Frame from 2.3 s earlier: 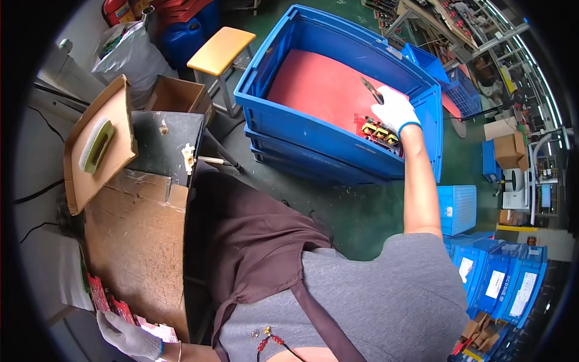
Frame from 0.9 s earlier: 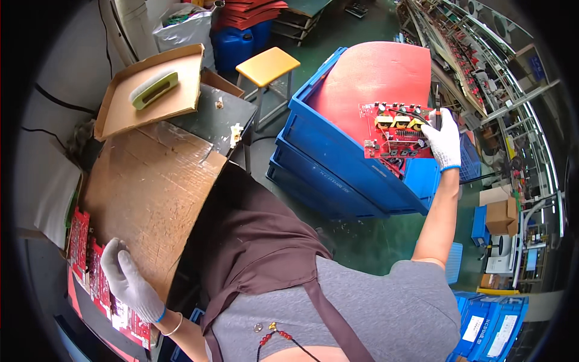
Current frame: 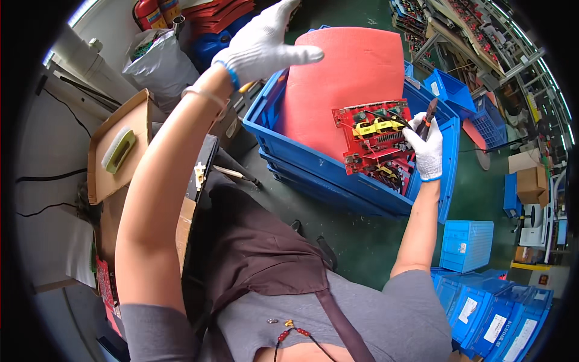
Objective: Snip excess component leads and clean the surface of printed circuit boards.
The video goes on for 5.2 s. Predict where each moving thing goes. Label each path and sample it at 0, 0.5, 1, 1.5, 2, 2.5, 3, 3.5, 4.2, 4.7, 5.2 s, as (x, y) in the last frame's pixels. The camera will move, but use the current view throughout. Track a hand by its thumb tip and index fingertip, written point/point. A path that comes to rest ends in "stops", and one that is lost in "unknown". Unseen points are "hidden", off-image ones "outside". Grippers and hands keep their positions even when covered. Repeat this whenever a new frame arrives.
red circuit board with yellow transformers: (373, 134) (396, 132) (344, 93) (272, 54) (183, 191) (140, 263) (141, 265) (146, 269) (151, 265) stops
side cutters with black and orange handles: (428, 119) (446, 125) (397, 119) (299, 119) (175, 140) (109, 229) (92, 203) (187, 273) (194, 272) (193, 271) (193, 266)
red foam sheet: (342, 83) (325, 65) (34, 239) outside (148, 339) (134, 349) stops
left hand: (305, 48)/outside (304, 21)/(302, 18) unknown
right hand: (400, 128)/(409, 121) (417, 130)/(424, 124) (417, 104)/(416, 99) (303, 66)/(306, 52) (189, 172)/(188, 153) (129, 242)/(115, 238) (114, 229)/(105, 216) (199, 279)/(180, 268) (204, 276)/(188, 265) (203, 277)/(189, 265) (202, 272)/(187, 259)

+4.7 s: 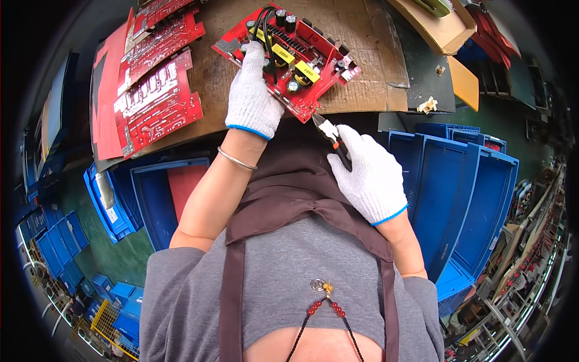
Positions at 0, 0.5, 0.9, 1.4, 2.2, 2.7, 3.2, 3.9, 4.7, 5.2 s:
red circuit board with yellow transformers: (289, 61) (289, 62) (289, 63) (290, 63) (289, 62) (292, 64) (290, 62) (293, 58) (311, 41) (370, 49)
side cutters with black and orange handles: (333, 139) (344, 139) (348, 130) (345, 136) (335, 143) (329, 155) (322, 155) (324, 154) (416, 100) (434, 73)
left hand: (250, 46)/(263, 41) (250, 47)/(266, 44) (251, 46)/(269, 46) (251, 47)/(269, 46) (253, 49)/(270, 53) (255, 45)/(270, 49) (255, 44)/(270, 47) (256, 46)/(271, 49) (289, 46)/(288, 46) (338, 65)/(345, 17)
right hand: (333, 157)/(339, 132) (343, 155)/(350, 128) (348, 145)/(357, 122) (345, 154)/(351, 126) (337, 160)/(340, 135) (334, 169)/(334, 146) (328, 170)/(327, 145) (328, 172)/(331, 144) (394, 113)/(399, 91) (400, 74)/(412, 46)

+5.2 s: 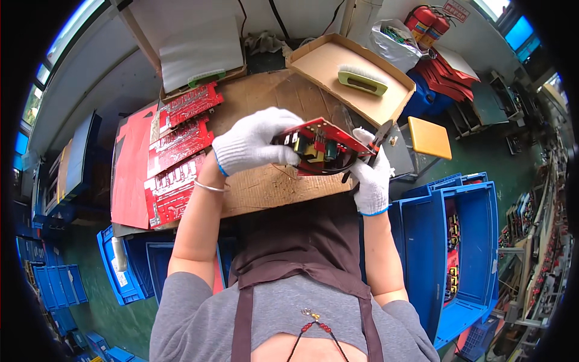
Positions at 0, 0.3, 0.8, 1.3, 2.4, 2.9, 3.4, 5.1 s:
red circuit board with yellow transformers: (321, 148) (318, 133) (329, 155) (330, 158) (313, 157) (303, 161) (292, 169) (296, 165)
side cutters with black and orange handles: (374, 148) (373, 157) (376, 166) (360, 160) (340, 164) (328, 169) (318, 165) (388, 195)
left hand: (297, 166)/(302, 128) (309, 147)/(294, 94) (349, 171)/(323, 111) (350, 177)/(326, 120) (334, 182)/(310, 118) (325, 186)/(304, 120) (317, 192)/(286, 111) (311, 184)/(275, 106)
right hand: (347, 158)/(354, 133) (332, 169)/(346, 148) (369, 185)/(372, 153) (363, 176)/(360, 141) (342, 179)/(333, 142) (326, 197)/(312, 167) (320, 197)/(299, 169) (392, 209)/(395, 194)

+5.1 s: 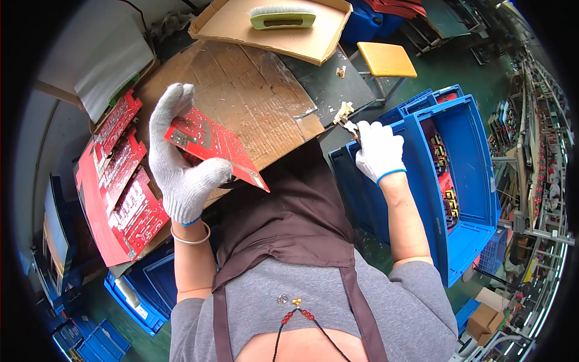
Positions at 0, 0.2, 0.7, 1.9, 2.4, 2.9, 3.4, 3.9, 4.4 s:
side cutters with black and orange handles: (354, 131) (355, 132) (356, 128) hidden (295, 182) (290, 187) (315, 156) (360, 127) (356, 127)
left hand: (236, 164)/(171, 90) (235, 166)/(171, 90) (247, 165)/(182, 90) (238, 136)/(185, 85) (232, 147)/(179, 94) (231, 147)/(182, 93) (223, 150)/(185, 94) (220, 155)/(181, 94) (219, 156)/(183, 93)

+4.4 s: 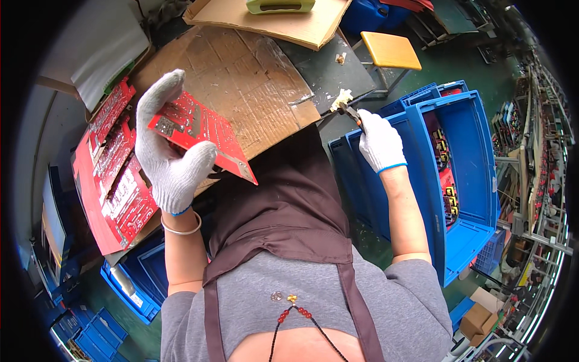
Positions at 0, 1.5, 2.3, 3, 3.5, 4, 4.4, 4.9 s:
red circuit board with yellow transformers: (203, 135) (203, 139) (176, 148) (223, 128) (235, 126) stops
side cutters with black and orange handles: (355, 116) (354, 113) (357, 124) (292, 143) (322, 128) (320, 142) stops
left hand: (204, 142)/(168, 78) (206, 144)/(168, 83) (157, 155)/(127, 115) (158, 135)/(170, 114) (166, 130)/(189, 113) stops
right hand: (365, 131)/(359, 113) (361, 125)/(362, 120) (346, 138)/(348, 131) (298, 175)/(286, 131) (323, 151)/(324, 116) (326, 162)/(327, 130) (327, 160)/(330, 135) (327, 165)/(328, 133)

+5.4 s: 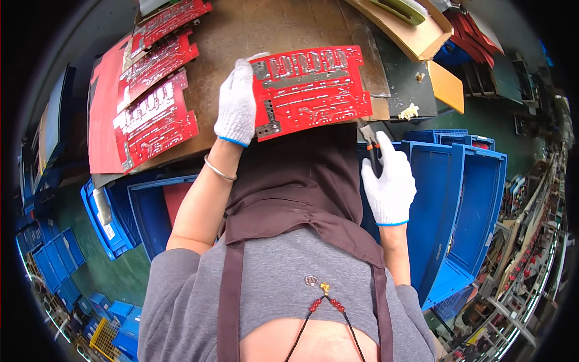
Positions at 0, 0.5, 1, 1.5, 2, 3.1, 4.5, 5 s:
side cutters with black and orange handles: (371, 145) (323, 151) (291, 123) (288, 126) (304, 110) (288, 124) (294, 122) (294, 112)
right hand: (368, 164)/(378, 136) (330, 171)/(330, 136) (307, 146)/(301, 108) (311, 138)/(300, 102) (323, 129)/(311, 92) (317, 135)/(301, 99) (317, 144)/(301, 108) (315, 136)/(304, 99)

